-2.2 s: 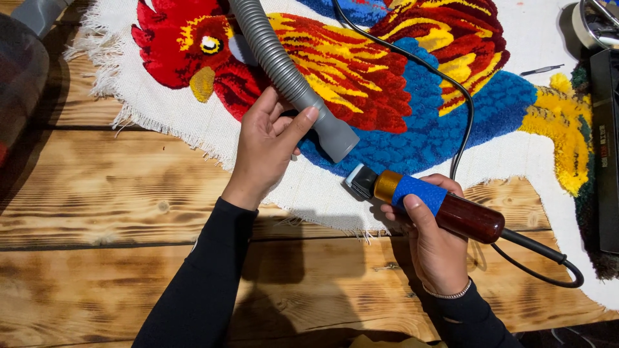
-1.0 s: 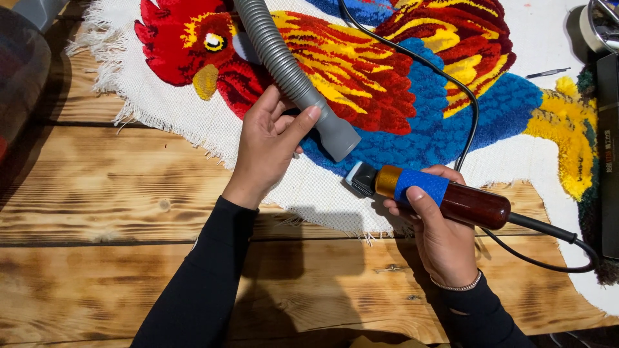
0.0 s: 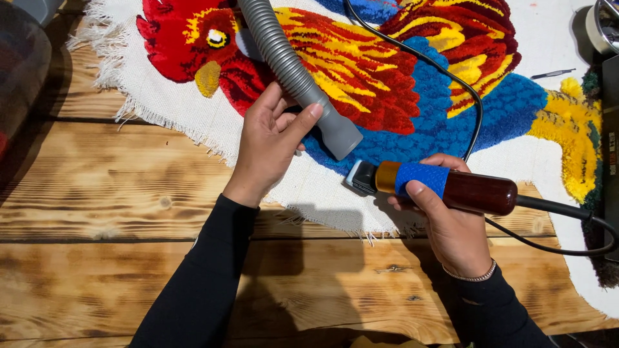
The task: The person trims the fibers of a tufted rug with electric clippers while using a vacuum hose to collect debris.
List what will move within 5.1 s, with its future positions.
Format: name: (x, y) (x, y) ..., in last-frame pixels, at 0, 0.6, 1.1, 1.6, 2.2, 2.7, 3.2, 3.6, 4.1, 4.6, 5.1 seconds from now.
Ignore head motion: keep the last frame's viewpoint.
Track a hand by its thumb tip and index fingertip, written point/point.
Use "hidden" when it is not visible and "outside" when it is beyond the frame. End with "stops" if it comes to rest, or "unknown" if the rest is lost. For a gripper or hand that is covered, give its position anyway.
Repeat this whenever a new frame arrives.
electric clippers with blue grip tape: (431, 185) (447, 208) (417, 209) (417, 205) (418, 203) (418, 203) (420, 201) (417, 201) (417, 198) (475, 190) (490, 120)
gray ribbed vacuum hose: (285, 66) (276, 77) (272, 73) (271, 74) (271, 72) (269, 70) (268, 70) (268, 69) (268, 69) (271, 78) (234, 80)
left hand: (318, 107)/(313, 91) (332, 125)/(318, 98) (319, 111)/(303, 83) (315, 111)/(300, 80) (312, 107)/(299, 86) (306, 104)/(294, 84) (304, 102)/(293, 82) (303, 102)/(293, 83) (303, 101)/(291, 82) (322, 122)/(308, 95) (309, 138)/(289, 112)
right hand: (413, 187)/(427, 164) (420, 211)/(461, 192) (388, 212)/(421, 189) (388, 210)/(422, 186) (389, 210)/(421, 185) (390, 211)/(418, 185) (392, 210)/(422, 185) (391, 212)/(417, 187) (390, 209)/(417, 181) (450, 204)/(484, 173) (467, 127)/(472, 105)

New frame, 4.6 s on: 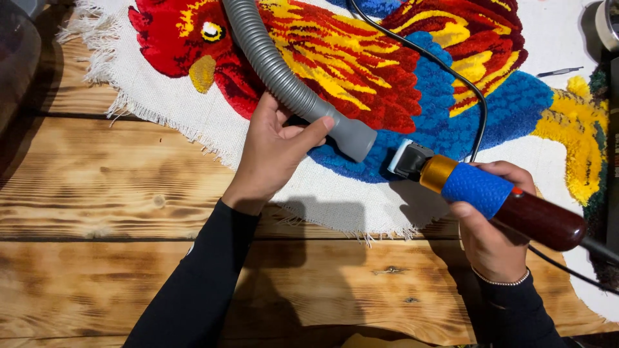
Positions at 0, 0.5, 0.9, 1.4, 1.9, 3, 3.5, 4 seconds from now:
electric clippers with blue grip tape: (481, 191) (496, 120) (411, 74) (382, 73) (381, 78) (375, 72) (372, 66) (370, 72)
gray ribbed vacuum hose: (276, 76) (239, 78) (191, 80) (195, 77) (195, 81) (186, 86) (179, 89) (175, 89)
left hand: (327, 121)/(312, 93) (313, 136)/(294, 111) (257, 137)/(247, 120) (255, 142)/(248, 127) (256, 143)/(247, 127) (251, 144)/(240, 129) (246, 144)/(236, 129) (244, 144)/(231, 129)
right hand: (455, 205)/(490, 174) (473, 127)/(479, 105) (396, 102)/(399, 77) (375, 108)/(360, 60) (378, 112)/(357, 64) (377, 107)/(350, 65) (374, 103)/(350, 55) (368, 111)/(347, 67)

